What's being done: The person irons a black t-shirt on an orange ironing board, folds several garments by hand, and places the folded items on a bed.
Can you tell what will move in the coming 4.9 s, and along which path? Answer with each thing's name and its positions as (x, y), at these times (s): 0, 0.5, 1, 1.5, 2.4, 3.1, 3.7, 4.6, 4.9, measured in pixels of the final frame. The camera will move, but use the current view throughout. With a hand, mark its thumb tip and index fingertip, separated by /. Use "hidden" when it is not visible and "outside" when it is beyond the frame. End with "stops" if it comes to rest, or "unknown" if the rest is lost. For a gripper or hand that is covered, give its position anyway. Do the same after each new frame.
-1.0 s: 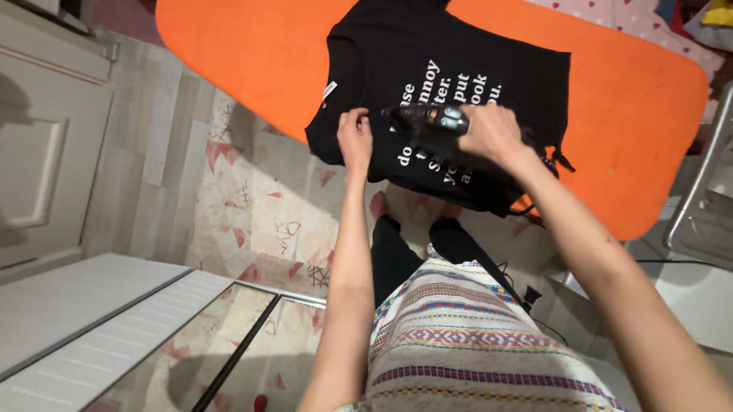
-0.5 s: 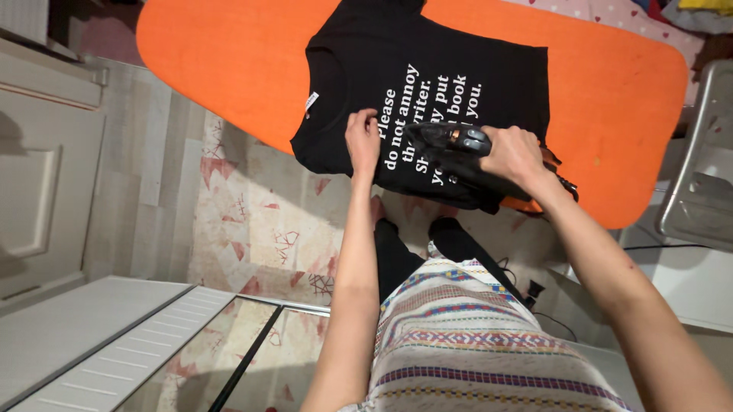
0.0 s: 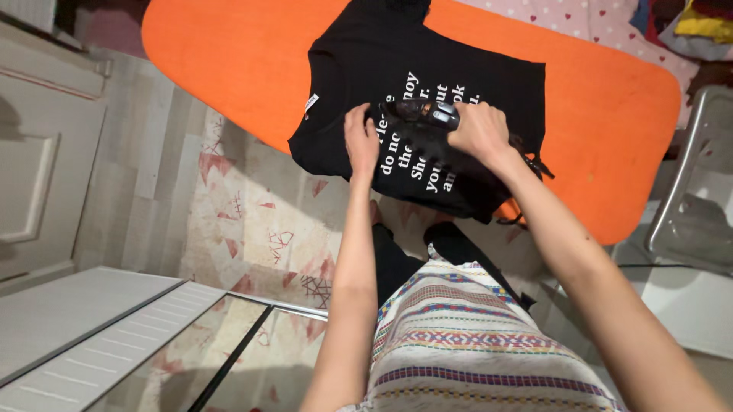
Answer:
black steam iron: (444, 132) (438, 100) (458, 90) (450, 121) (421, 138) (490, 136) (574, 177) (606, 190) (625, 176)
left hand: (369, 120)/(366, 104) (376, 94)/(371, 76) (374, 87)/(371, 70) (362, 109)/(359, 92) (352, 118)/(348, 103) (424, 116)/(424, 101) (536, 132)/(543, 119) (578, 159)/(582, 146) (524, 150)/(528, 137)
right hand: (460, 132)/(457, 117) (452, 90)/(451, 78) (475, 77)/(478, 63) (459, 115)/(457, 102) (434, 136)/(429, 114) (518, 138)/(520, 123) (622, 188)/(629, 170) (657, 187)/(687, 167) (597, 166)/(618, 145)

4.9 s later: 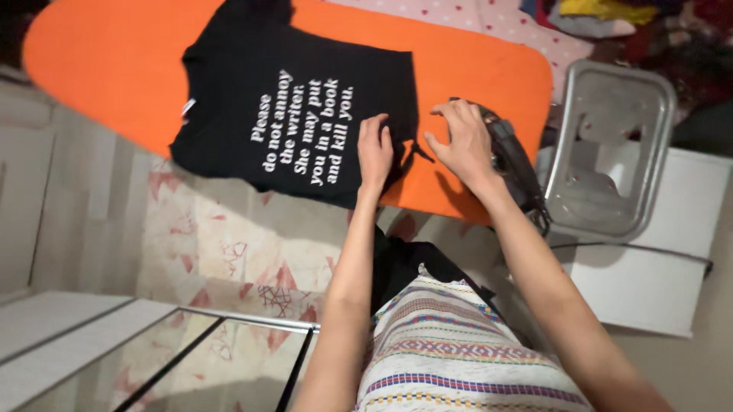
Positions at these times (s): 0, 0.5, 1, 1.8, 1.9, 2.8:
black t-shirt with white printed quote: (298, 114) (298, 114) (326, 100) stops
left hand: (384, 129)/(385, 116) (274, 116)/(268, 101) (235, 102)/(206, 87) (254, 85)/(230, 74) (253, 79)/(230, 69) (248, 45)/(238, 55)
right hand: (428, 134)/(436, 112) (368, 124)/(376, 106) (395, 122)/(412, 111) (401, 119)/(433, 104) (402, 114)/(433, 98) (413, 89)/(419, 88)

